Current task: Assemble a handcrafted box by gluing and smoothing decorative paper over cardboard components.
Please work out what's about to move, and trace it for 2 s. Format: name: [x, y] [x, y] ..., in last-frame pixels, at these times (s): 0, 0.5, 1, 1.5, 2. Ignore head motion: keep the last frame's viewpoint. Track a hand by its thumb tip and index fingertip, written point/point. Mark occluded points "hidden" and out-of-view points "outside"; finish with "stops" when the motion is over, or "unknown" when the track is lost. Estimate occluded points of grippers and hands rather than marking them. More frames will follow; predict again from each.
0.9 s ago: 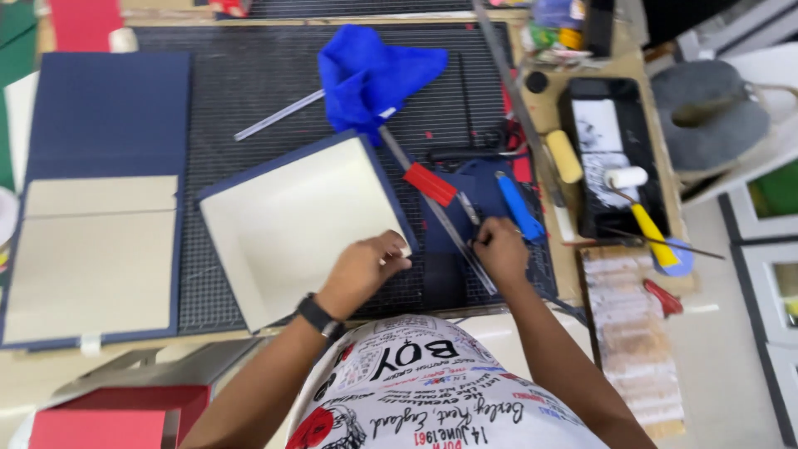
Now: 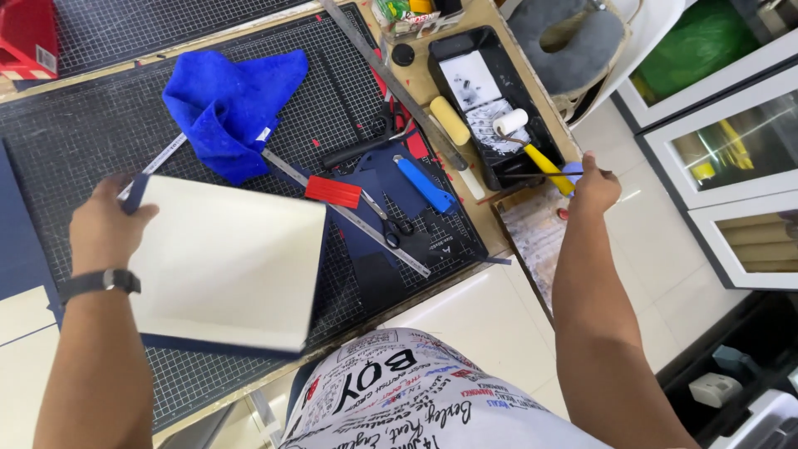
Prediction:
navy box tray with cream lining: [227, 264] [237, 269] [239, 294] [253, 297] [249, 300]
thin dark glue brush: [557, 175] [542, 118] [508, 91] [520, 103] [319, 184]
left hand: [152, 209]/[125, 180] [154, 301]/[90, 284] [142, 289]/[69, 273] [274, 209]/[245, 180] [284, 198]/[240, 165]
right hand: [592, 151]/[590, 171] [571, 94]/[557, 115] [507, 66]/[505, 89] [515, 89]/[513, 100] [300, 178]/[298, 181]

